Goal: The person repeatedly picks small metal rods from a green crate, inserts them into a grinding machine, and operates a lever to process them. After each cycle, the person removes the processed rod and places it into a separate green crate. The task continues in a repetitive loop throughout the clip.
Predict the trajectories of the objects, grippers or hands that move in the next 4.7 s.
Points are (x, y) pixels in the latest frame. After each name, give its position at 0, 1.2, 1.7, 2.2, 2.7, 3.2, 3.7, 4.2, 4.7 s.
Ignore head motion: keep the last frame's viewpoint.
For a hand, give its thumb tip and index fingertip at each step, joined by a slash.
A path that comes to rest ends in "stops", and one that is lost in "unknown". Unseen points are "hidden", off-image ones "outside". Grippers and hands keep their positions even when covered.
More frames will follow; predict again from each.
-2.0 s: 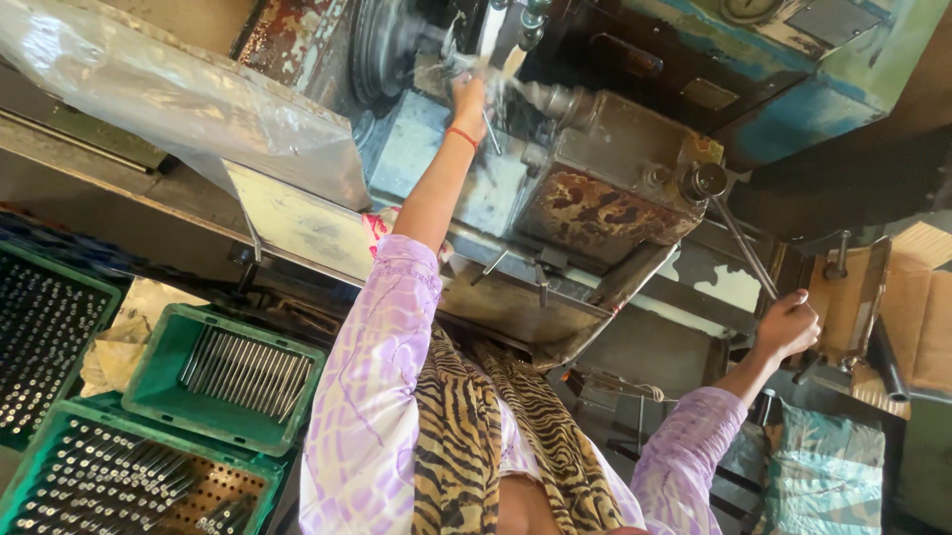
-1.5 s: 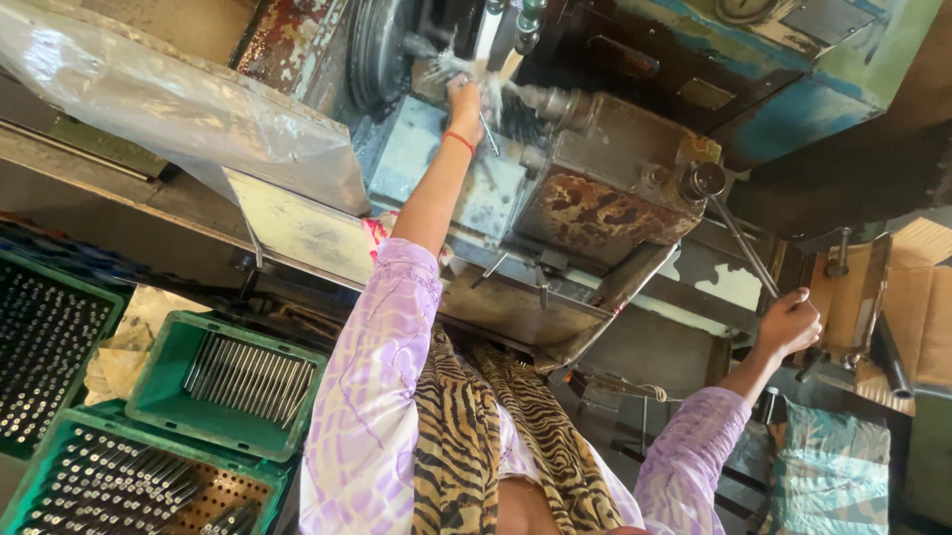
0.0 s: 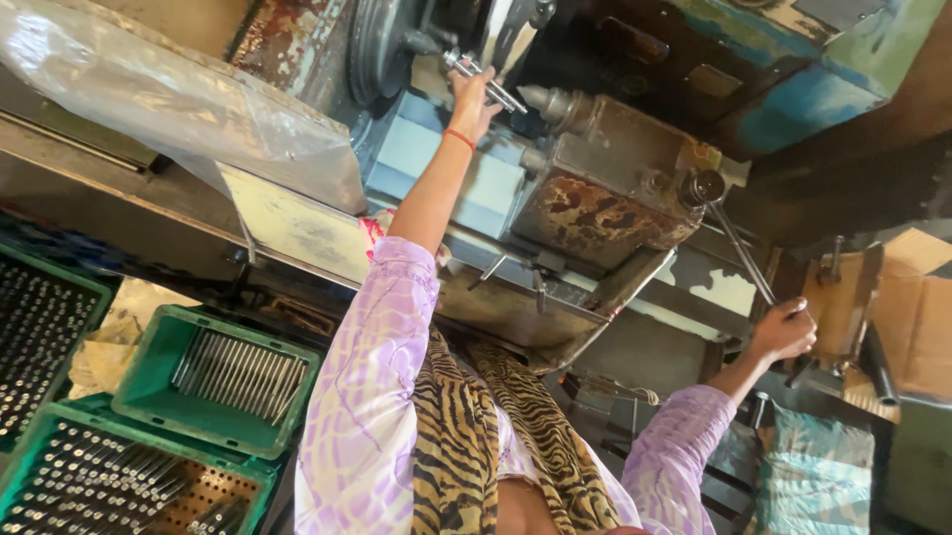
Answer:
long metal machine lever: (741, 253) (750, 268) (734, 283) stops
small steel rod: (488, 89) (470, 81) (400, 188) (249, 328) (169, 409) (181, 412) (172, 415) (272, 391) hidden
small steel rod: (498, 89) (484, 73) (483, 78) (483, 78) hidden hidden hidden hidden hidden
metal ring clamp with handle: (454, 61) (434, 64) (410, 176) (253, 324) (175, 403) (190, 412) (179, 414) (230, 356) (362, 366)
metal ring clamp with handle: (470, 64) (446, 55) (432, 71) hidden hidden hidden hidden hidden hidden
left hand: (500, 52)/(474, 41) (469, 31)/(439, 33) (425, 178)/(421, 193) (275, 315)/(260, 327) (178, 374)/(190, 401) (190, 382)/(200, 408) (175, 382)/(187, 406) (276, 385)/(275, 385) (240, 472)/(244, 470)
right hand: (809, 291)/(791, 304) (787, 321)/(780, 326) (602, 360)/(587, 361) (406, 333)/(401, 333) (277, 452)/(284, 460) (202, 397)/(214, 408) (173, 410)/(179, 400) (252, 366)/(257, 352) (375, 374)/(384, 362)

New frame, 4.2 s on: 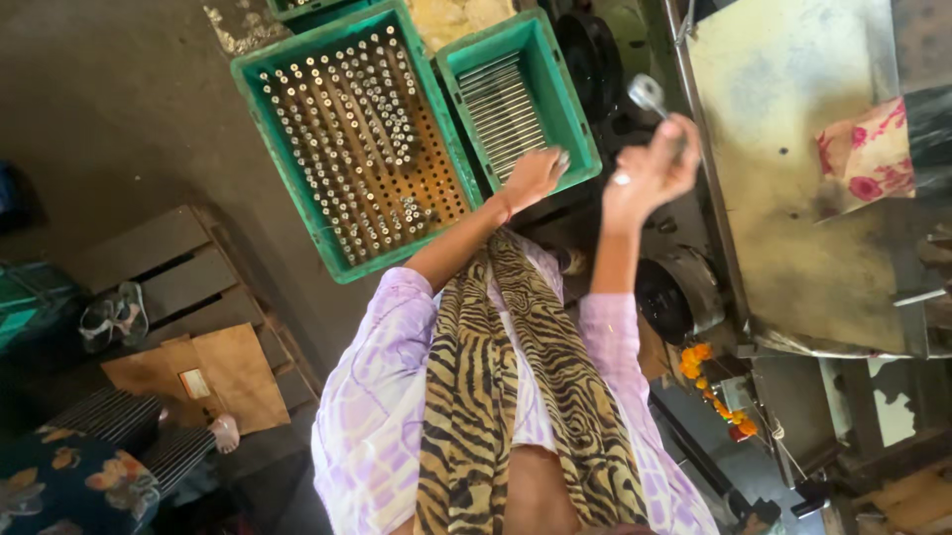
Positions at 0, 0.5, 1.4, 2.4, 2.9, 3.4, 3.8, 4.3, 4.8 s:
small steel rod: hidden hidden hidden (564, 207) (599, 176) (608, 213) (598, 227) (606, 238) (579, 220)
metal ring clamp with handle: (653, 104) (658, 209) (626, 206) (613, 174) (623, 175) (641, 215) (656, 229) (663, 227) (648, 226)
left hand: (571, 159)/(564, 158) (447, 195)/(446, 197) (402, 194)/(405, 192) (609, 175)/(615, 150) (635, 190)/(630, 176) (659, 223)/(649, 212) (668, 228)/(662, 222) (682, 226)/(667, 222) (641, 200)/(634, 199)
right hand: (669, 128)/(669, 121) (670, 225)/(675, 222) (636, 222)/(642, 217) (633, 195)/(632, 185) (654, 200)/(627, 210) (652, 237)/(658, 239) (650, 261)/(646, 265) (659, 260)/(661, 280) (647, 250)/(657, 277)

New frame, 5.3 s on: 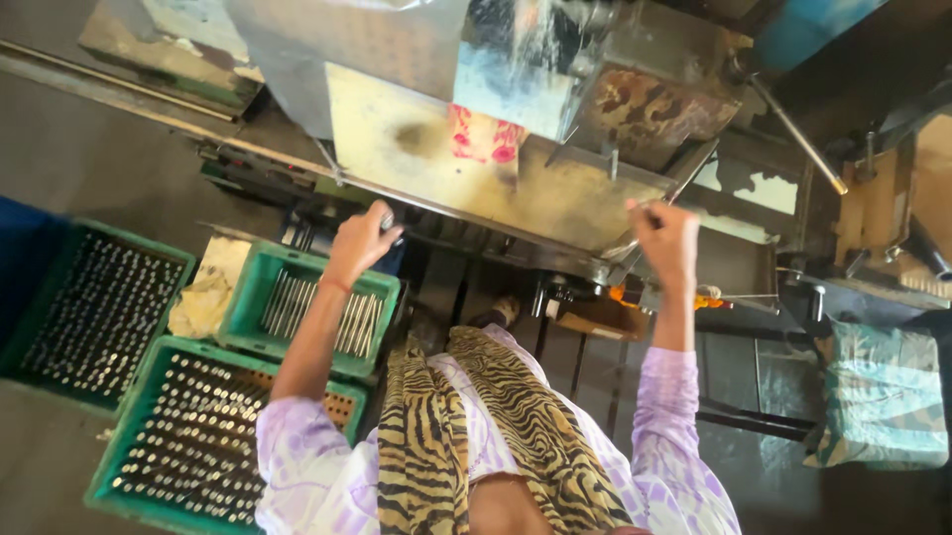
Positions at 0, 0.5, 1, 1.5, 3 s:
small steel rod: (385, 224) (539, 72) (544, 57) (541, 60) outside
metal ring clamp with handle: (387, 220) (544, 25) hidden hidden outside
left hand: (402, 231)/(388, 216) (560, 5)/(548, 17) outside outside outside
right hand: (629, 204)/(644, 224) (851, 128)/(863, 146) (839, 149)/(823, 174) (846, 153)/(830, 183) (851, 159)/(833, 185)

